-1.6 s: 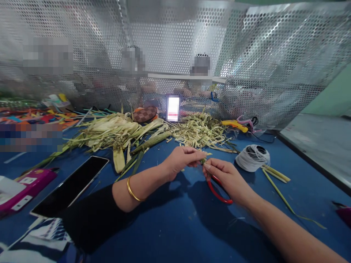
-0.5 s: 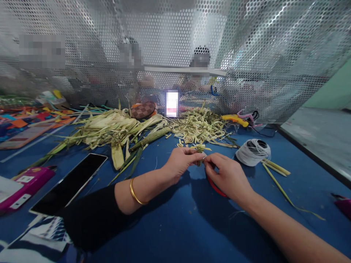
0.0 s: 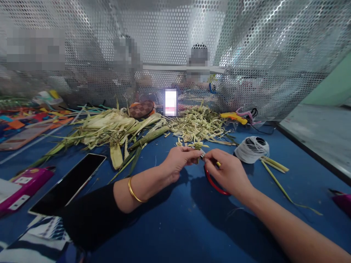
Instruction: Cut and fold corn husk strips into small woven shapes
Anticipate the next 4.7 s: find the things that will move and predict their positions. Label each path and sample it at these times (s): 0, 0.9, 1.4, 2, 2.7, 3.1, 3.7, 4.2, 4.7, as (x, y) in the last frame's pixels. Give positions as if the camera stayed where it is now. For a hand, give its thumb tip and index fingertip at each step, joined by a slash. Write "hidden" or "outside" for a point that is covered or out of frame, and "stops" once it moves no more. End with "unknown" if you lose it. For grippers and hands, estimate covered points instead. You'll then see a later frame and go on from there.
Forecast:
small woven corn husk piece: (198, 149) (199, 150) (201, 151) (202, 151) (199, 152) (198, 151) (199, 152) (203, 158) (201, 161)
left hand: (206, 153)/(200, 156) (208, 155)/(200, 158) (210, 158)/(201, 162) (202, 163)/(202, 160) (204, 156)/(200, 154) (202, 155)/(199, 153) (203, 158)/(199, 156) (208, 165)/(206, 164) (205, 169)/(199, 174)
right hand: (208, 159)/(206, 164) (203, 160)/(209, 168) (201, 162)/(207, 169) (204, 162)/(208, 167) (200, 164)/(202, 166) (200, 159)/(202, 165) (205, 159)/(208, 166) (201, 156)/(203, 157) (201, 162)/(203, 164)

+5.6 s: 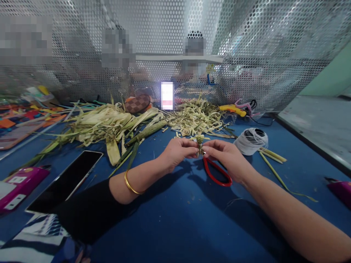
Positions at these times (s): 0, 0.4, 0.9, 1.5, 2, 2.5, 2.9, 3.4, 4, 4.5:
small woven corn husk piece: (200, 142) (201, 144) (202, 143) (197, 146) (185, 157) (183, 154) (184, 154) (183, 154) (181, 153) (179, 151)
left hand: (199, 151)/(200, 150) (199, 153)/(202, 151) (202, 152)/(203, 150) (204, 150)/(198, 151) (193, 156)/(185, 159) (187, 158)/(182, 160) (189, 156)/(186, 159) (190, 157)/(185, 164) (190, 157)/(184, 159) (189, 157)/(182, 158)
right hand: (200, 148)/(202, 148) (199, 151)/(201, 155) (200, 152)/(204, 155) (196, 157)/(203, 159) (186, 165)/(188, 163) (191, 161)/(190, 164) stops

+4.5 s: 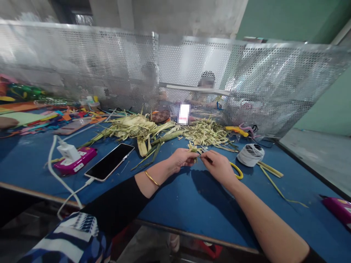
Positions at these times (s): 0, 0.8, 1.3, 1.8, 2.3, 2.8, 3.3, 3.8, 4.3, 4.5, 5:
small woven corn husk piece: (195, 151) (197, 154) (194, 149) (195, 150) (199, 154) (201, 162) (203, 164) (190, 153) hidden hidden hidden
left hand: (202, 155)/(196, 157) (199, 153)/(195, 156) (203, 153)/(197, 155) (202, 154)/(198, 155) (202, 148)/(198, 153) (208, 157)/(203, 162) (210, 163)/(201, 168) (192, 151)/(193, 154) (181, 144)/(183, 144) (173, 140)/(175, 139) (165, 129)/(166, 128)
right hand: (204, 159)/(201, 162) (202, 159)/(202, 162) (204, 159)/(203, 162) (199, 159)/(202, 165) (202, 158)/(204, 165) (204, 154)/(204, 157) (205, 157)/(208, 163) (229, 140)/(218, 144) (204, 164)/(202, 163) stops

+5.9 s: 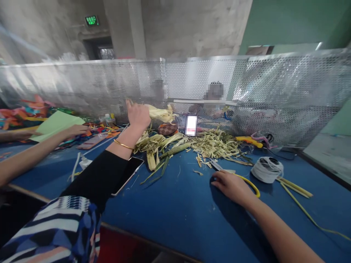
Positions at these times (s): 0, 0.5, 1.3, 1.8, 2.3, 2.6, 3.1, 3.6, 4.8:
pale corn husk bundle: (156, 113) (218, 155) (219, 167) (217, 168) (219, 169) (215, 171) (213, 176) (200, 181) (186, 183)
left hand: (146, 114)/(147, 113) (188, 151)/(196, 151) (218, 178)/(210, 169) (215, 175)/(209, 166) (204, 164)/(208, 162) (202, 165)/(206, 163) (210, 173)/(216, 168) unknown
right hand: (214, 182)/(212, 180) (234, 159)/(224, 156) (218, 172)/(215, 157) (221, 175)/(218, 156) (225, 176)/(218, 160) (225, 172)/(218, 161) (219, 172)/(220, 168) (216, 175)/(212, 164) (232, 168)/(233, 168)

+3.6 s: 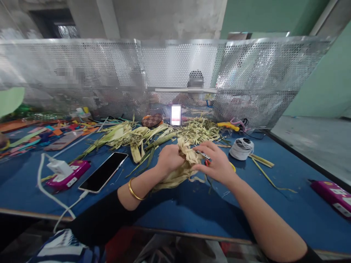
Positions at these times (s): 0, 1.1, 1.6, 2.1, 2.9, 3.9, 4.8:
red and yellow handled scissors: (210, 163) (210, 163) (211, 162) (211, 170) (200, 171) (200, 172) (217, 158)
pale corn husk bundle: (181, 166) (171, 170) (170, 168) (172, 166) (174, 174) (175, 173) (176, 159)
right hand: (197, 159)/(193, 150) (212, 151)/(213, 151) (220, 171)/(215, 157) (209, 181)/(208, 164) (196, 173)/(199, 170) (203, 172)/(202, 173) (207, 158)/(211, 152)

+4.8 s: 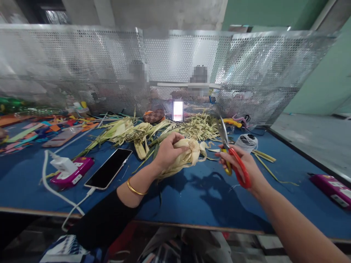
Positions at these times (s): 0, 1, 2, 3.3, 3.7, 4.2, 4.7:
red and yellow handled scissors: (230, 153) (210, 153) (218, 151) (219, 157) (228, 175) (221, 173) (218, 171)
pale corn husk bundle: (184, 155) (193, 155) (195, 151) (182, 138) (182, 138) (184, 142) (184, 141)
left hand: (188, 149)/(185, 142) (188, 154)/(184, 152) (187, 154)/(190, 150) (181, 145)/(186, 143) (190, 150)/(192, 150) (194, 154)/(193, 155) (193, 155)/(193, 156)
right hand: (217, 154)/(218, 148) (197, 159)/(203, 145) (205, 147)/(208, 145) (217, 156)/(206, 156) (227, 176)/(217, 177) (212, 173)/(211, 178) (205, 175)/(211, 178)

